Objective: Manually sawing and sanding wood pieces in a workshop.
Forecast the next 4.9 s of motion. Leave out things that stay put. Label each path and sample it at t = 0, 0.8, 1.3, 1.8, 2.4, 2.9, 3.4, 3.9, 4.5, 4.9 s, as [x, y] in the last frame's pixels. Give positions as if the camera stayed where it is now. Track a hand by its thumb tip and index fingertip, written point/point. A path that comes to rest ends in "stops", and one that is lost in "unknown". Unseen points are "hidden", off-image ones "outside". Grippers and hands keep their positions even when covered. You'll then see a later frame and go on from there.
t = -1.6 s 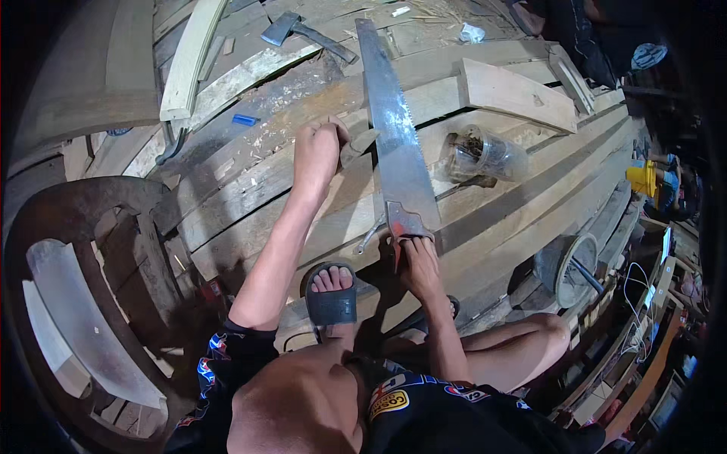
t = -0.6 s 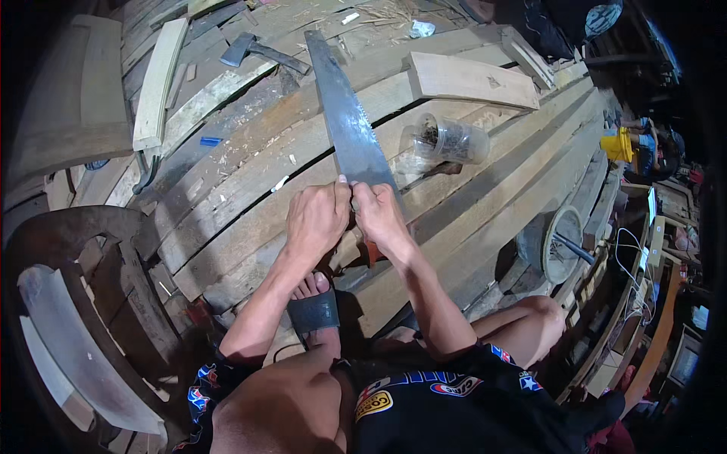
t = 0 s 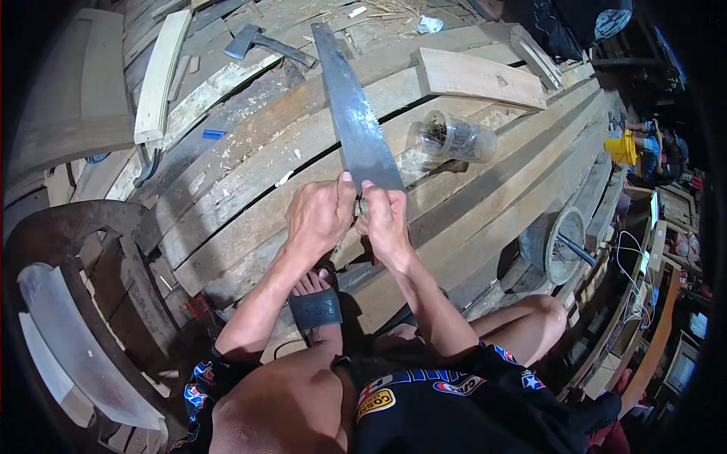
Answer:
hand saw with red-brown handle: [365, 148] [365, 148] [363, 142] [363, 149] [281, 153] [245, 164] [249, 168] [255, 182] [257, 184] [232, 161]
short wooden stick: [358, 205] [360, 203] [352, 188] [233, 134] [234, 140] [229, 141] [234, 144] stops
left hand: [348, 177]/[339, 203] [353, 218]/[346, 201] [345, 199]/[342, 192] [234, 142]/[230, 129] [226, 149]/[225, 136] [233, 150]/[226, 141] [214, 122]/[221, 140] [229, 138]/[228, 144] [221, 138]/[219, 137] [225, 137]/[223, 136]
right hand: [366, 180]/[369, 216] [406, 204]/[401, 200] [389, 252]/[381, 235] [375, 265]/[380, 249] [347, 235]/[356, 234] [314, 234]/[324, 235] [318, 250]/[322, 248] [330, 279]/[332, 278] [329, 271]/[331, 264] [303, 249]/[308, 229]

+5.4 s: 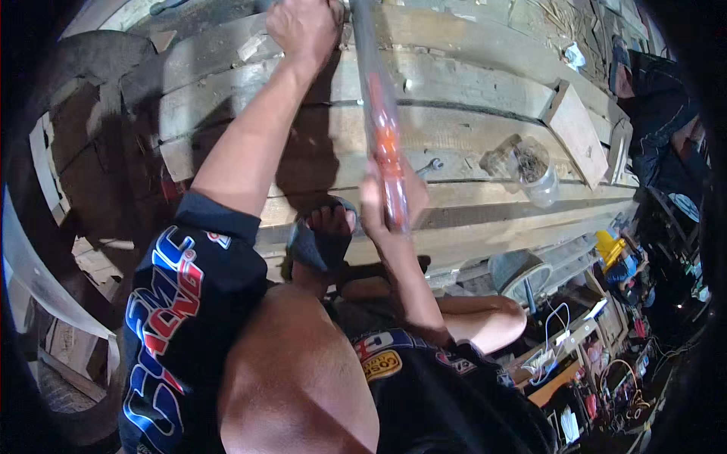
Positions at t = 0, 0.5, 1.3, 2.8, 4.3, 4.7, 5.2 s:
hand saw with red-brown handle: [373, 68] [373, 71] [377, 64] [405, 74] [354, 80] [352, 48] [358, 47]
left hand: [324, 2]/outside [326, 4]/[324, 3] [322, 1]/outside outside [321, 2]/[312, 1] [323, 8]/[316, 8] [320, 10]/[318, 8]
right hand: [368, 199]/[374, 194] [372, 203]/[384, 193] [384, 175]/[399, 182] [391, 193]/[399, 188] [360, 206]/[364, 202] [356, 166]/[357, 160] [358, 161]/[366, 157]

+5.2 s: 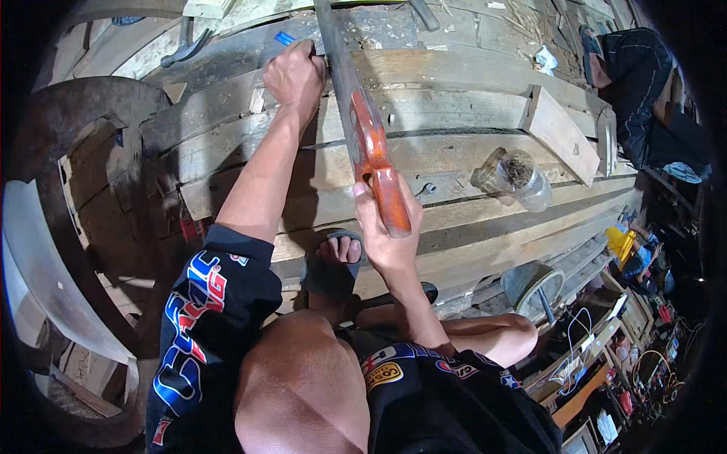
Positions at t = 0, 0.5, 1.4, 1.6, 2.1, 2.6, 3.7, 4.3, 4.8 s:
hand saw with red-brown handle: [348, 89] [344, 81] [344, 102] [347, 110] [344, 104] [356, 75] [384, 70] [371, 71] [370, 79]
short wooden stick: [323, 64] [326, 64] hidden hidden hidden [317, 59] [334, 40] [339, 40] hidden
left hand: [313, 56]/[311, 54] [314, 59]/[314, 53] [319, 56]/[317, 47] [309, 54]/[309, 41] [322, 52]/[319, 45] [311, 70]/[314, 51] [325, 51]/[318, 46] [338, 35]/[324, 43] [335, 29]/[318, 46]
right hand: [358, 190]/[366, 186] [353, 185]/[363, 189] [353, 195]/[357, 193] [363, 204]/[370, 205] [349, 197]/[352, 192] [375, 159]/[383, 157] [395, 180]/[401, 184] [388, 178]/[394, 183] [387, 189]/[394, 192]

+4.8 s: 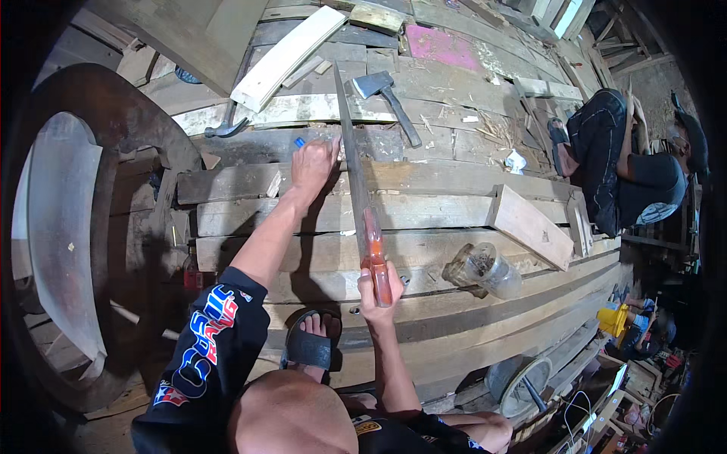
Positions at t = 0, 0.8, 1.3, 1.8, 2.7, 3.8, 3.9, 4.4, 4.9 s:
hand saw with red-brown handle: [357, 182] [359, 204] [369, 208] [357, 222] [356, 201] [359, 210] [354, 169] [351, 161] [369, 149]
short wooden stick: hidden hidden [336, 148] [335, 165] [340, 163] [342, 158] stops
left hand: [338, 141]/[324, 154] [339, 145]/[330, 155] [334, 134]/[324, 144] [329, 148]/[323, 153] [329, 167]/[327, 165] [331, 162]/[329, 163] stops
right hand: [363, 271]/[369, 275] [356, 291]/[360, 292] [375, 292]/[379, 299] [363, 315]/[373, 324] [348, 284]/[355, 285] [355, 283]/[358, 282] [342, 212]/[345, 212] [340, 200]/[344, 205] [355, 184]/[360, 185]

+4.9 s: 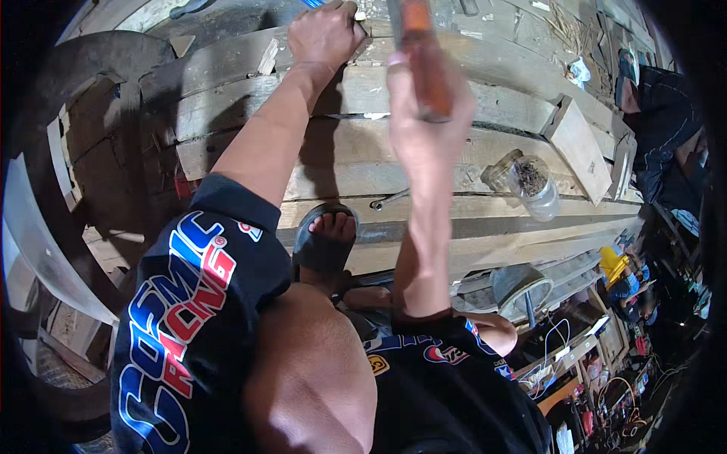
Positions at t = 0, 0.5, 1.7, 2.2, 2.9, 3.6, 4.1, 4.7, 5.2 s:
hand saw with red-brown handle: [413, 16] [403, 88] [384, 77] [410, 51] [395, 98] [372, 123] [378, 104] [372, 89] [375, 114]
short wooden stick: [358, 16] [350, 16] [353, 17] [351, 17] [350, 25] [352, 32] [350, 24] [353, 8] [348, 25]
left hand: [341, 20]/[337, 19] [340, 20]/[340, 15] [337, 20]/[335, 21] [341, 22]/[340, 16] [341, 27]/[331, 22] [337, 26]/[334, 26] [337, 21]/[334, 10] [344, 1]/[330, 8] [340, 12]/[333, 20]
right hand: [387, 67]/[395, 67] [400, 197]/[404, 189] [376, 177]/[385, 177] [414, 159]/[421, 157] [389, 215]/[398, 208] [366, 228]/[367, 219] [368, 211]/[378, 214] [363, 190]/[370, 192] [370, 235]/[372, 220]

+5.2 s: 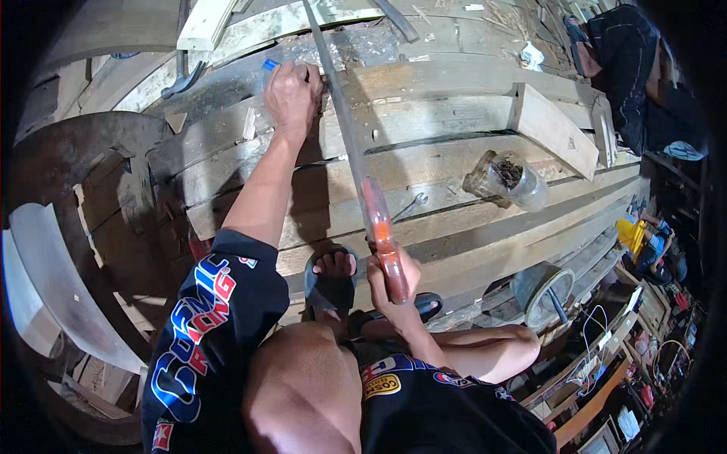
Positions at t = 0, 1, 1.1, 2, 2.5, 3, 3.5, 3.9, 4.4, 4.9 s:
hand saw with red-brown handle: [353, 150] [359, 135] [357, 144] [368, 123] [375, 161] [367, 154] [352, 123] [352, 129] [352, 122] [363, 137]
left hand: [309, 68]/[306, 75] [312, 66]/[309, 71] [312, 70]/[308, 75] [326, 59]/[312, 67] [316, 61]/[306, 70] [316, 60]/[305, 69] [319, 69]/[311, 77] [314, 67]/[307, 78] [312, 65]/[302, 74] [313, 60]/[297, 69]
right hand: [370, 259]/[369, 245] [370, 240]/[375, 238] [372, 242]/[377, 236] [377, 226]/[382, 224] [389, 264]/[400, 261] [385, 251]/[392, 250] [364, 227]/[367, 219] [361, 225]/[363, 216] [365, 217]/[367, 202] [376, 231]/[380, 228]

